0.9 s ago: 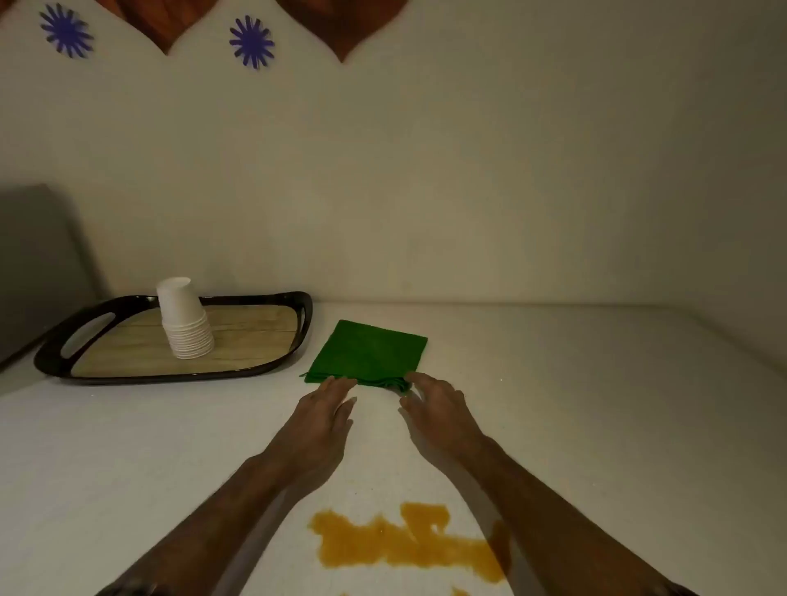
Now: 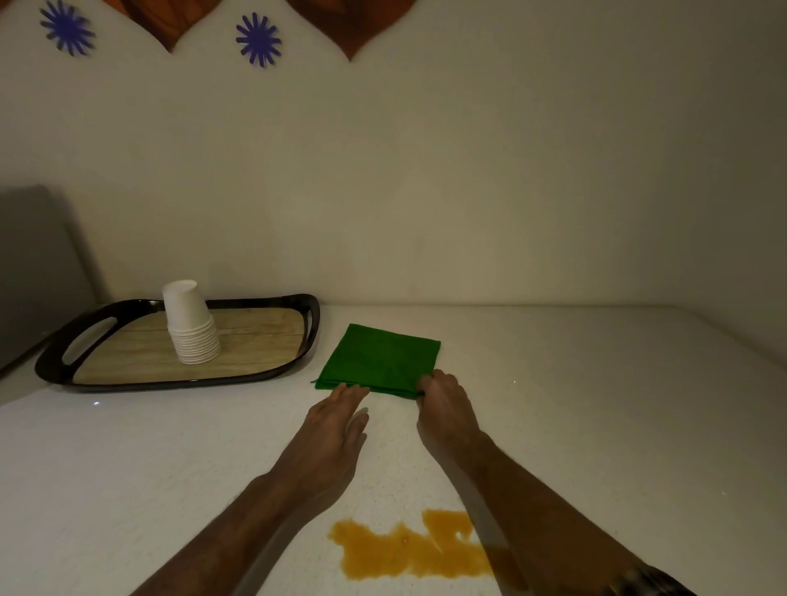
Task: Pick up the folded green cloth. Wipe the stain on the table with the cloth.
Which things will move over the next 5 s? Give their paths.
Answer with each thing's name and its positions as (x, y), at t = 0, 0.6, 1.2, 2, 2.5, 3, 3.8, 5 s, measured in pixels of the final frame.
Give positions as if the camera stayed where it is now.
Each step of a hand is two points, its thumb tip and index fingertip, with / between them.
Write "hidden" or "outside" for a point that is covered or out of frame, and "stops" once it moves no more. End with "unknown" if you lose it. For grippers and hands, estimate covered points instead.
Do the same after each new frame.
folded green cloth: (380, 361) (401, 378) (398, 377) (428, 393) (487, 467) outside outside outside
left hand: (361, 413)/(365, 382) (411, 392)/(411, 366) (424, 386)/(423, 388) (374, 417)/(390, 400) (404, 475)/(423, 454) outside outside/(212, 543) outside/(222, 559)
right hand: (426, 397)/(416, 396) (447, 396)/(435, 389) (440, 405)/(433, 379) (479, 395)/(474, 388) (574, 486)/(569, 481) outside (471, 578)/(509, 512) outside/(301, 540)

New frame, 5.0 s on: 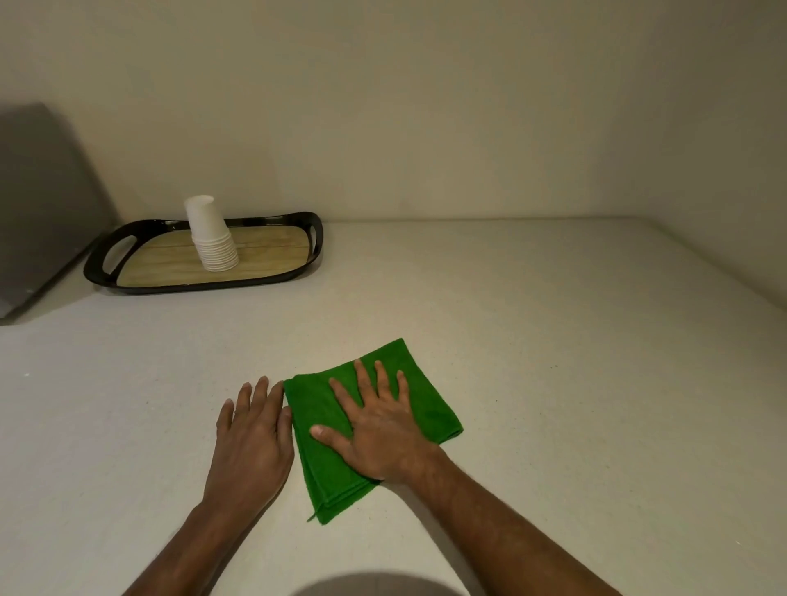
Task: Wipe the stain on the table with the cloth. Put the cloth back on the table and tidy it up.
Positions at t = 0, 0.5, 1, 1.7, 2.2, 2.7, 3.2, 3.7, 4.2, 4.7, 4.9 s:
folded green cloth: (366, 423) (461, 437) (498, 396) (337, 447) (413, 486) (435, 467) (431, 468) (433, 432) (427, 391) (406, 303) (401, 286)
left hand: (282, 413)/(280, 389) (291, 411)/(282, 384) (288, 407)/(277, 381) (281, 396)/(261, 367) (257, 411)/(238, 380) (326, 427)/(325, 395) (380, 403)/(375, 397) (379, 371)/(381, 374) (367, 360)/(362, 358) (361, 281)/(361, 276) (361, 263)/(363, 259)
right hand: (315, 427)/(334, 376) (407, 426)/(434, 379) (449, 375)/(481, 349) (280, 447)/(307, 390) (359, 484)/(386, 415) (418, 427)/(423, 393) (487, 407)/(484, 379) (486, 371)/(484, 373) (474, 325)/(471, 324) (453, 268)/(449, 259) (442, 260)/(440, 245)

